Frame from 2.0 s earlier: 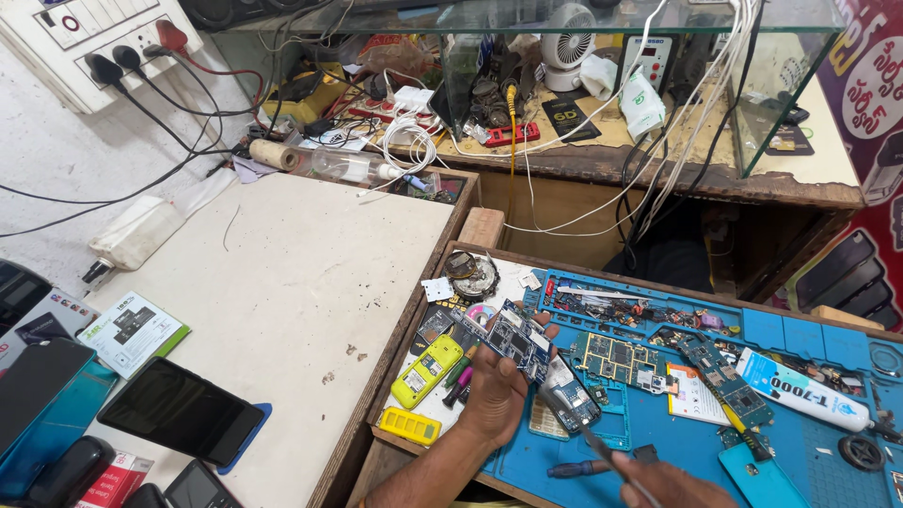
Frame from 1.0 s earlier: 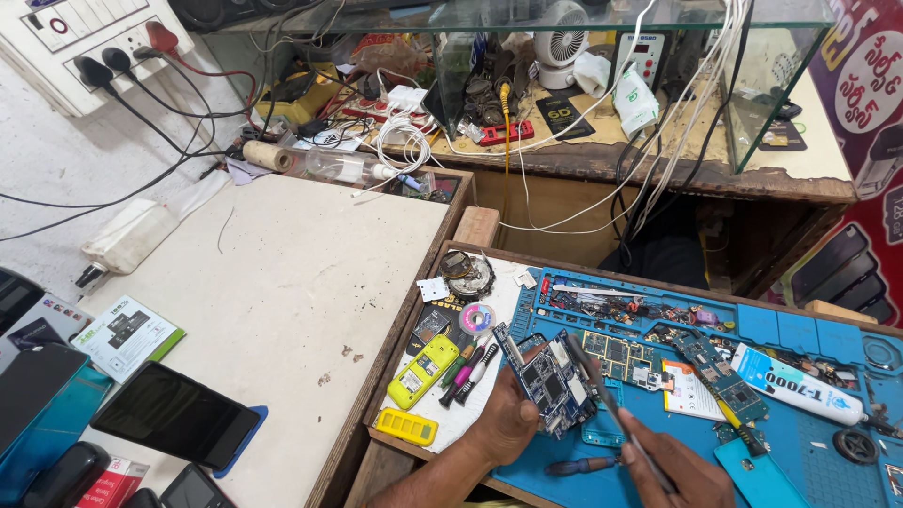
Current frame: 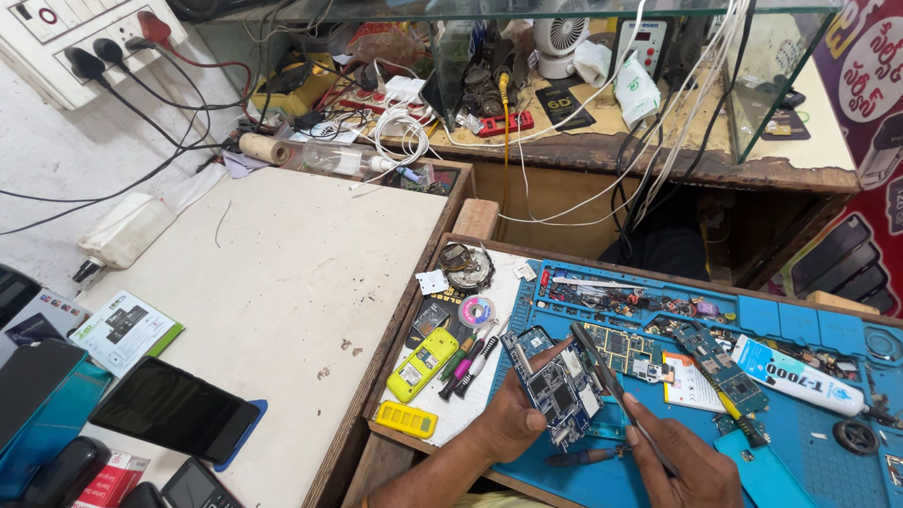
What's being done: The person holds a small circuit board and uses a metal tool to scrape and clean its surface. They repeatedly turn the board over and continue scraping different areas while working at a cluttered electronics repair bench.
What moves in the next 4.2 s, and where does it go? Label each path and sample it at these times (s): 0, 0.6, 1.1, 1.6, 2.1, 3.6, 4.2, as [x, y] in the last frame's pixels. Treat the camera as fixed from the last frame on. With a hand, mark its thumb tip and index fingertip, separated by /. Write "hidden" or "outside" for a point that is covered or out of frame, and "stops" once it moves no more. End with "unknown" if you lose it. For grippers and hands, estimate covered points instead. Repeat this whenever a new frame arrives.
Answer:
blue circuit board: [560, 391] [527, 348] [534, 364] [556, 390] [520, 344] [552, 386] [517, 347]
gray and white toothbrush-like tool: [625, 406] [587, 423] [617, 415] [616, 422] [601, 421] [597, 423] [664, 382]
left hand: [537, 417]/[578, 341] [512, 389]/[525, 291] [503, 393]/[548, 302] [527, 417]/[582, 341] [496, 374]/[532, 303] [531, 416]/[577, 337] [461, 322]/[556, 339]
right hand: [634, 436]/[633, 396] [609, 469]/[598, 424] [631, 446]/[630, 407] [623, 449]/[626, 413] [615, 458]/[613, 419] [612, 462]/[609, 423] [669, 440]/[655, 411]

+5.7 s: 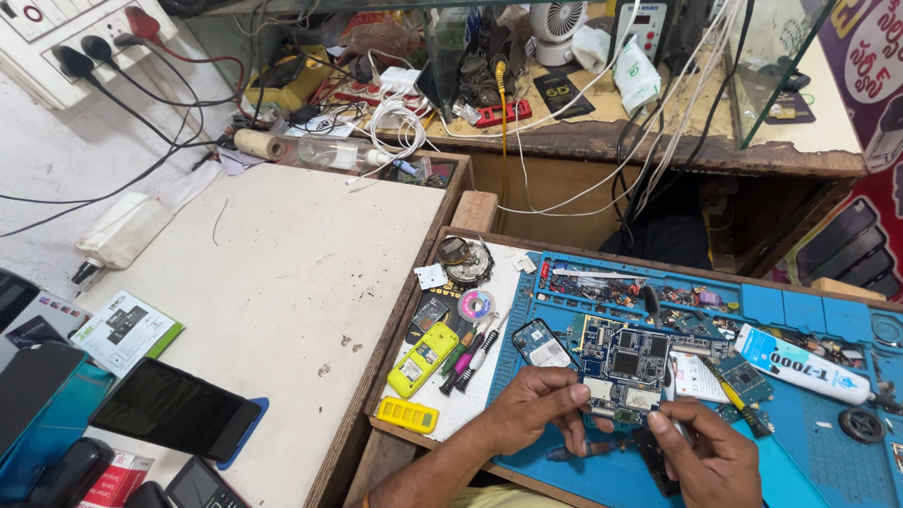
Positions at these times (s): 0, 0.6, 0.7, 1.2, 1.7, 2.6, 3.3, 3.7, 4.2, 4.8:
blue circuit board: [624, 370] [618, 368] [617, 366] [619, 373] [619, 374] [618, 379] [619, 376] [619, 375] [622, 374] [606, 390]
gray and white toothbrush-like tool: [666, 378] [666, 368] [659, 371] [662, 375] [662, 376] [660, 380] [659, 381] [660, 381] [682, 381] [634, 399]
left hand: [580, 388]/[591, 410] [581, 392]/[577, 400] [579, 390]/[573, 398] [583, 404]/[577, 410] [584, 412]/[571, 414] [584, 411]/[571, 414] [586, 412]/[573, 413] [586, 410]/[574, 409] [589, 391]/[587, 352] [588, 404]/[596, 349]
right hand: [655, 422]/[655, 413] [662, 419]/[658, 412] [658, 424]/[655, 414] [661, 419]/[654, 424] [665, 420]/[653, 425] [662, 422]/[650, 428] [658, 425]/[652, 428] [659, 424]/[655, 426] [656, 427]/[667, 422] [605, 456]/[623, 434]

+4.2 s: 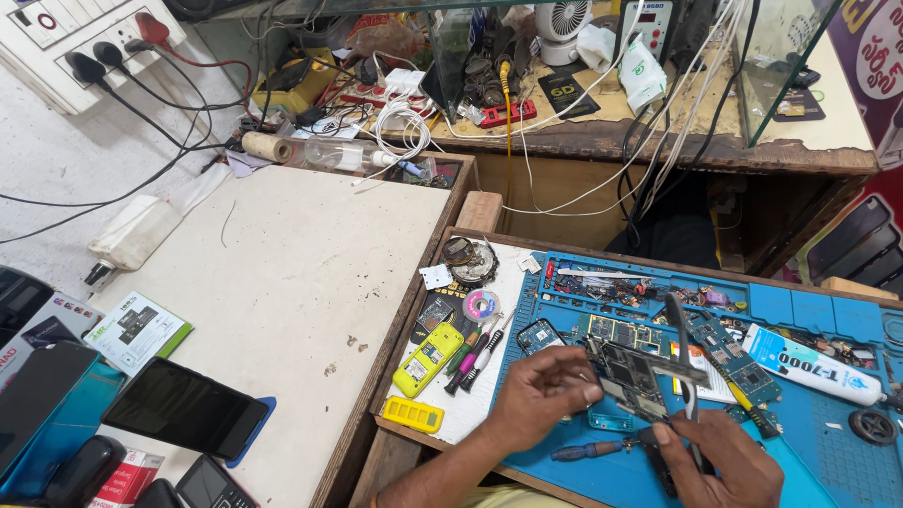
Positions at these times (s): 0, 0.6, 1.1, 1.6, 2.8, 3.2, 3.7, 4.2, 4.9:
blue circuit board: [628, 377] [612, 393] [550, 351] [548, 353] [549, 356] [516, 337] [531, 347] [557, 365] [549, 359]
gray and white toothbrush-like tool: [689, 384] [640, 402] [638, 396] [627, 388] [626, 404] [617, 403] [627, 407] [633, 399] [629, 391]
left hand: [594, 394]/[592, 354] [593, 406]/[601, 351] [525, 349]/[583, 339] [510, 336]/[587, 364] [542, 349]/[579, 332] [505, 320]/[544, 307] [525, 331]/[555, 331] [558, 353]/[580, 370] [553, 350]/[575, 357]
right hand: [662, 430]/[673, 425] [610, 459]/[629, 437] [642, 451]/[629, 417] [641, 432]/[642, 393] [637, 432]/[632, 385] [632, 436]/[626, 393] [638, 435]/[637, 399] [647, 434]/[647, 395] [636, 433]/[629, 387]

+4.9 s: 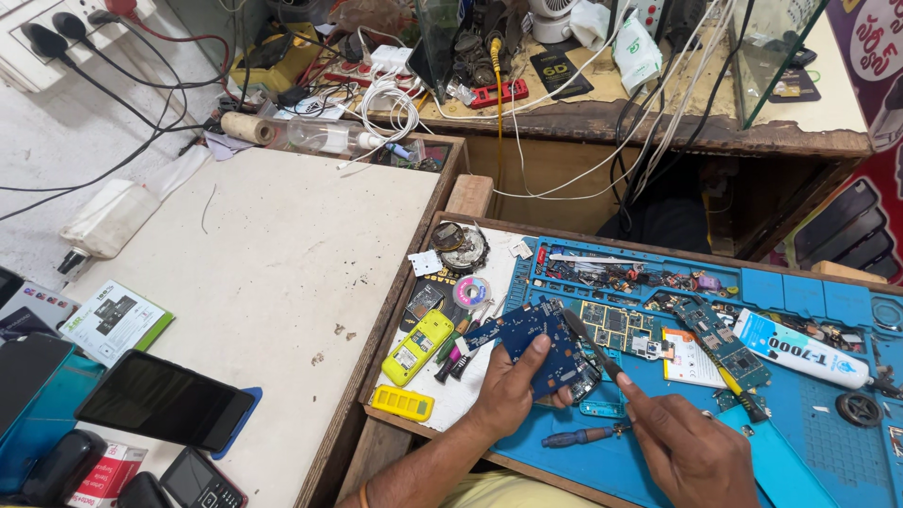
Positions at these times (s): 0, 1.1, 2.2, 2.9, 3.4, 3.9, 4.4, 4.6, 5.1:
blue circuit board: [540, 347] [507, 329] [511, 326] [511, 323] [548, 347] [530, 333] [532, 340] [531, 340] [540, 354]
gray and white toothbrush-like tool: [621, 378] [601, 389] [615, 394] [609, 396] [615, 382] [622, 381] [615, 385] stops
left hand: [544, 338]/[567, 345] [505, 320]/[544, 306] [505, 317]/[533, 322] [507, 312]/[533, 325] [546, 342]/[568, 349] [526, 326]/[548, 330] [534, 331]/[562, 342] [535, 334]/[559, 345] [555, 362]/[566, 367]
right hand: [627, 420]/[621, 374] [622, 439]/[601, 385] [629, 425]/[628, 386] [623, 430]/[622, 387] [633, 424]/[633, 383] [637, 419]/[638, 381] [632, 423]/[631, 387] stops

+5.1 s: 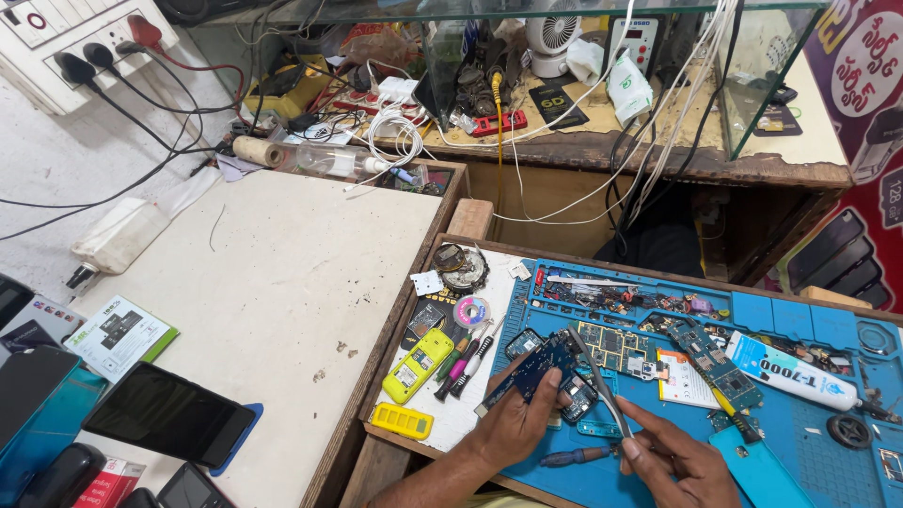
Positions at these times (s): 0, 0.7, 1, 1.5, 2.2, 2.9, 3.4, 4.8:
blue circuit board: [539, 370] [541, 374] [538, 370] [539, 373] [514, 355] [511, 352] [548, 378] [503, 341]
gray and white toothbrush-like tool: [614, 405] [609, 406] [607, 408] [610, 411] [580, 413] [594, 411] [618, 406] [604, 437]
left hand: [553, 378]/[563, 384] [560, 379]/[551, 326] [553, 373]/[541, 323] [551, 385]/[577, 373] [495, 336]/[517, 304] [494, 328]/[532, 322] [542, 356]/[568, 359] [479, 320]/[516, 309]
right hand: [630, 441]/[629, 407] [628, 441]/[626, 408] [625, 443]/[624, 412] [627, 449]/[628, 408] [604, 462]/[590, 410] [615, 461]/[595, 406] [624, 437]/[626, 398] [619, 455]/[609, 415]

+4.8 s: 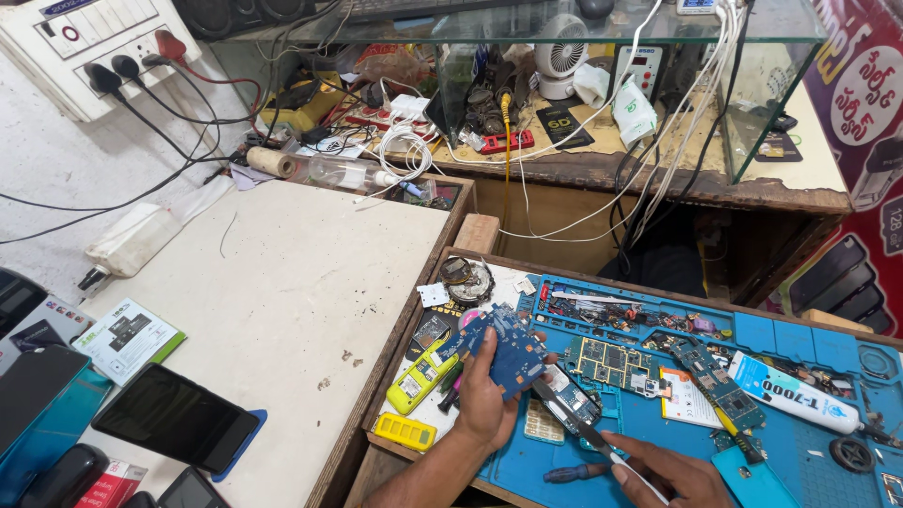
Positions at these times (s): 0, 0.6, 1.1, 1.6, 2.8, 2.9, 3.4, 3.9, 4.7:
blue circuit board: [508, 351] [538, 373] [492, 349] [500, 361] [591, 396] [595, 398] [598, 411] [557, 350] [578, 366]
gray and white toothbrush-like tool: [607, 452] [602, 428] [568, 456] [616, 405] [687, 376] [690, 378] [694, 376] [674, 387] [620, 405]
left hand: [486, 330]/[521, 320] [529, 349]/[559, 359] [484, 338]/[494, 303] [439, 358]/[531, 318] [573, 389]/[568, 353] [569, 386]/[572, 360] [574, 393]/[585, 390] [536, 356]/[541, 339] [563, 383]/[571, 355]
right hand: [621, 470]/[612, 429] [623, 458]/[620, 424] [598, 480]/[579, 443] [644, 439]/[633, 412] [685, 426]/[677, 430] [685, 420]/[673, 425] [693, 417]/[681, 418] [674, 426]/[693, 376] [626, 445]/[618, 400]

